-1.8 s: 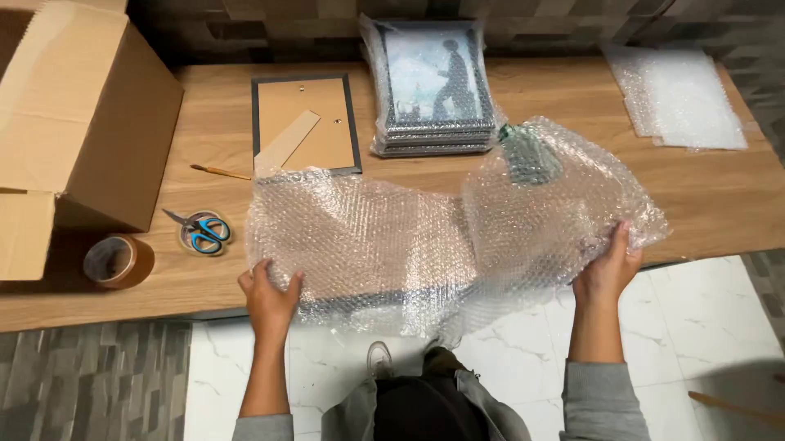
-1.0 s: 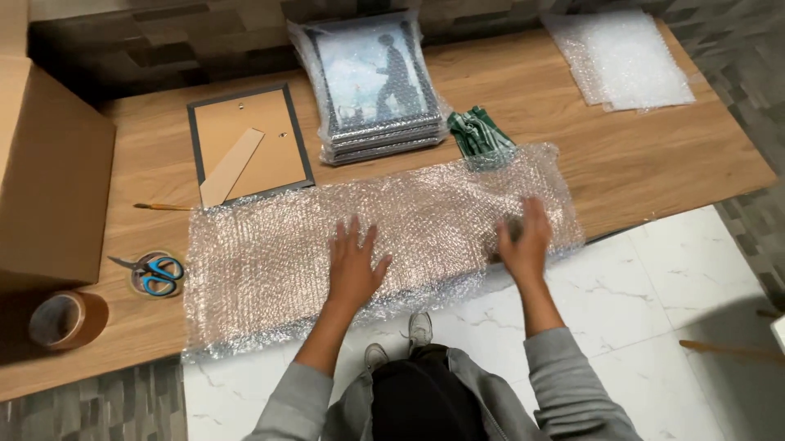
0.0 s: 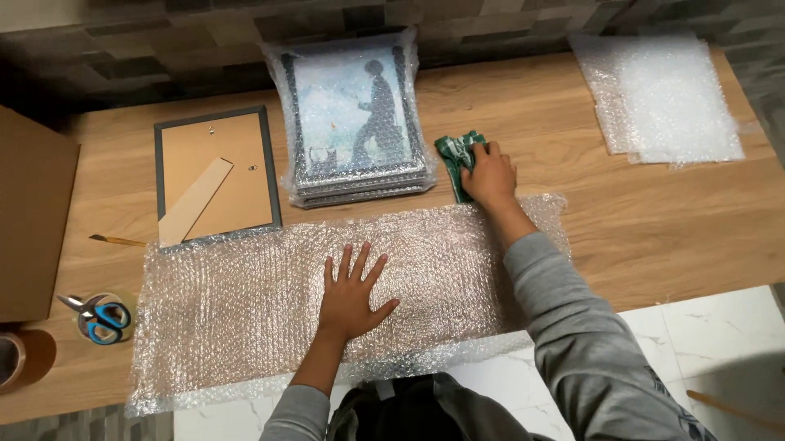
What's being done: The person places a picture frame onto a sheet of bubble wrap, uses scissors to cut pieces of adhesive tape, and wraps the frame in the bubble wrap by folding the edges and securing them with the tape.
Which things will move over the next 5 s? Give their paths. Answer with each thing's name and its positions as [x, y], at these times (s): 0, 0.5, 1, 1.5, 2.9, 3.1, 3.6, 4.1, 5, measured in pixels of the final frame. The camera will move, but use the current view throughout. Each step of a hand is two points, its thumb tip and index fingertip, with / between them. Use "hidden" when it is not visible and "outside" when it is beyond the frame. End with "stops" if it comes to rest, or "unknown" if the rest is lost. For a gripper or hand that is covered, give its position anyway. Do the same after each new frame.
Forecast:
long bubble wrap sheet: [356, 298] [358, 300] [376, 285] [377, 283] [381, 275] stops
green striped cloth: [461, 159] [470, 142] stops
gray picture frame with brown backing: [217, 176] [217, 176] [217, 176] [217, 176] [213, 172] [217, 169] [217, 169] [181, 140] [227, 258]
left hand: [400, 303]/[387, 256] [398, 302]/[386, 254] [396, 289]/[381, 252] [336, 308]/[304, 277] [182, 200]/[144, 195] [185, 194]/[154, 192] [187, 196]/[155, 183] [152, 174]/[110, 159] [220, 326]/[191, 327]
right hand: [464, 171]/[472, 150] [443, 205]/[452, 179] [447, 281]/[466, 246] [476, 278]/[497, 245] [236, 200]/[274, 168] [237, 194]/[278, 163] [236, 181]/[271, 160] [217, 163]/[234, 121] [280, 234]/[248, 183]

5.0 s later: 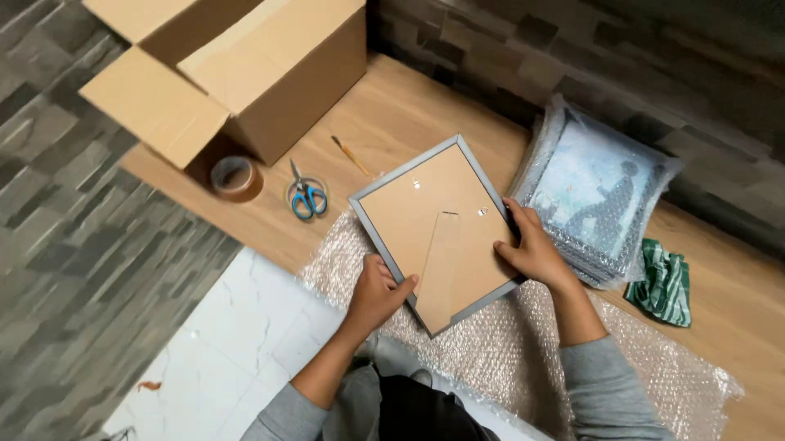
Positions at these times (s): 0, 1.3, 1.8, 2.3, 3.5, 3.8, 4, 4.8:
gray picture frame with brown backing: [440, 234] [441, 297] [439, 297] [444, 298] [460, 305] stops
left hand: [416, 282]/[383, 263] [429, 357]/[404, 359] [429, 361]/[397, 363] [373, 262]/[389, 248] [393, 276]/[401, 256] [395, 277]/[407, 261] stops
right hand: [497, 248]/[504, 196] [472, 277]/[472, 244] [471, 276]/[473, 245] [509, 315]/[534, 304] [517, 337]/[539, 324] [520, 338]/[539, 322] [521, 338]/[540, 322] [528, 342]/[539, 323]

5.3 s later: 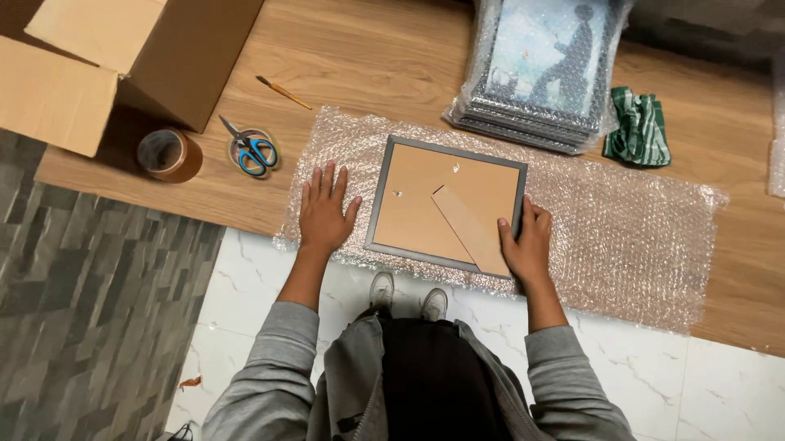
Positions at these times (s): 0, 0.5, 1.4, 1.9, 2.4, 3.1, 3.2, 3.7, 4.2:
blue-handled scissors: [249, 148] [249, 148] [255, 127] [302, 140] [310, 151] stops
clear tape roll: [255, 151] [255, 151] [240, 148] [248, 152] [274, 185] [339, 270] [347, 270] [356, 251] [354, 251]
left hand: [360, 199]/[345, 171] [311, 209]/[300, 192] [245, 176]/[223, 154] [244, 173]/[232, 164] [260, 225]/[223, 203] [349, 322]/[283, 261] [356, 319]/[293, 264] [331, 302]/[301, 268] [322, 286]/[315, 273]
right hand: [501, 224]/[526, 197] [501, 202]/[526, 181] [246, 149]/[263, 126] [290, 157]/[308, 137] [279, 222]/[277, 205] [356, 311]/[343, 279] [353, 315]/[348, 291] [352, 297]/[345, 281] [352, 291]/[346, 277]

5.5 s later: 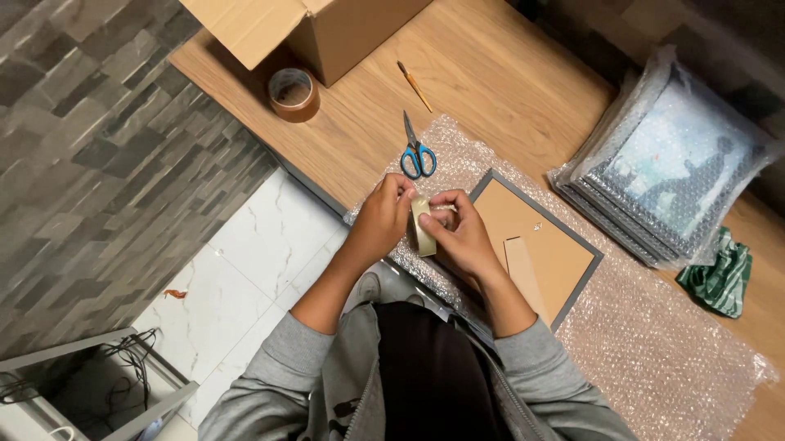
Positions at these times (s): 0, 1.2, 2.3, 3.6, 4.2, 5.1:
blue-handled scissors: [416, 152] [416, 152] [420, 145] [425, 176] [423, 172] [434, 173]
clear tape roll: [424, 227] [392, 205] [387, 200] stops
left hand: [411, 191]/[407, 189] [400, 188]/[395, 169] [392, 182]/[385, 162] [397, 193]/[381, 150] [398, 194]/[382, 149] [395, 194]/[364, 139]
right hand: [422, 221]/[433, 206] [402, 171]/[400, 170] [419, 160]/[426, 145] [426, 195]/[424, 173] [423, 193]/[422, 171] [417, 195]/[421, 168]

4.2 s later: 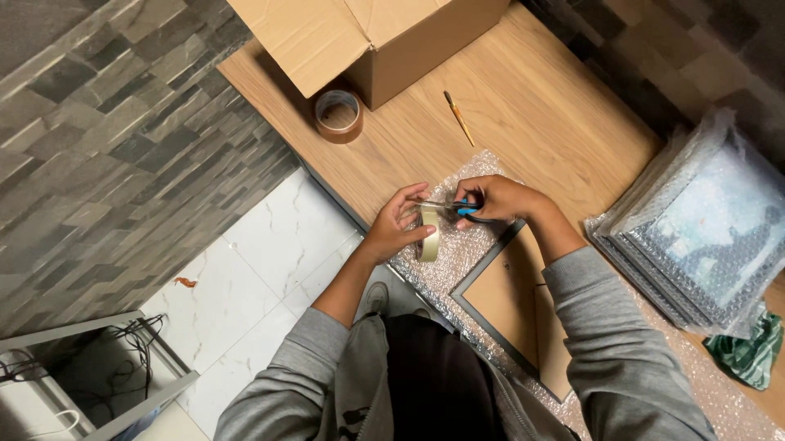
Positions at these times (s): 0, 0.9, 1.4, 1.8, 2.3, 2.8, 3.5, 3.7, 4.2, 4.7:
blue-handled scissors: [459, 206] [473, 213] [451, 225] [410, 195] [390, 191] [391, 195] [433, 214] [463, 233] [493, 259] [493, 257]
clear tape roll: [429, 234] [426, 238] [419, 230] [381, 204] [365, 196] [365, 198] [405, 210] [432, 223] [464, 256] [464, 269]
small piece of clear tape: hidden [420, 199] [392, 194] [305, 182] [306, 172] [305, 168] hidden hidden hidden hidden
left hand: [437, 232]/[425, 184] [436, 234]/[409, 173] [402, 208]/[380, 174] [309, 179]/[291, 173] [309, 167]/[288, 161] [312, 167]/[283, 160] [388, 186]/[385, 175] [426, 203]/[424, 192] [460, 226]/[459, 224] [464, 231]/[458, 226]
right hand: [459, 230]/[459, 206] [457, 236]/[462, 206] [422, 235]/[437, 220] [384, 212]/[399, 196] [366, 207]/[380, 192] [367, 209]/[381, 194] [407, 222]/[422, 209] [435, 237]/[450, 224] [465, 265]/[479, 255] [464, 264]/[477, 255]

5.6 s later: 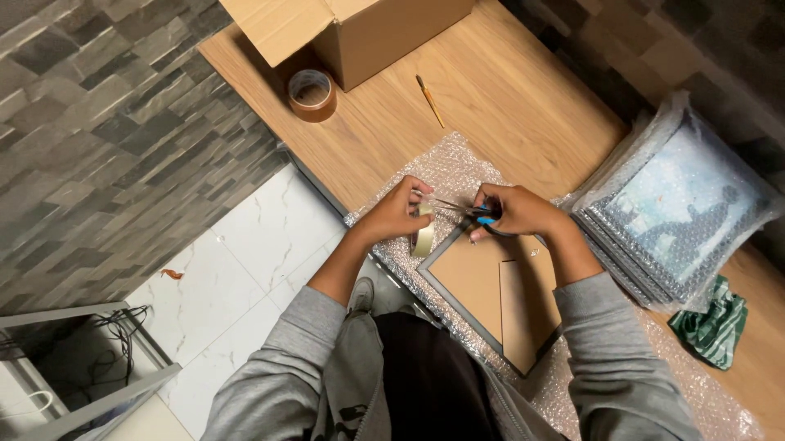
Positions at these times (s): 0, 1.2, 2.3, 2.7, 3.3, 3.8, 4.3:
blue-handled scissors: [475, 213] [462, 208] [434, 216] [388, 186] [366, 170] [366, 173] [367, 178]
clear tape roll: [422, 233] [423, 233] [403, 216] [359, 185] [339, 174] stops
small piece of clear tape: hidden hidden [375, 177] [269, 139] [271, 133] stops
left hand: [430, 220]/[424, 193] [430, 221]/[426, 191] [394, 195]/[378, 172] [265, 142]/[265, 141] [273, 130]/[268, 135] [274, 130]/[266, 133] [273, 129]/[257, 137]
right hand: [472, 239]/[479, 209] [463, 234]/[465, 204] [404, 222]/[423, 214] [361, 192]/[381, 183] [339, 179]/[359, 169] stops

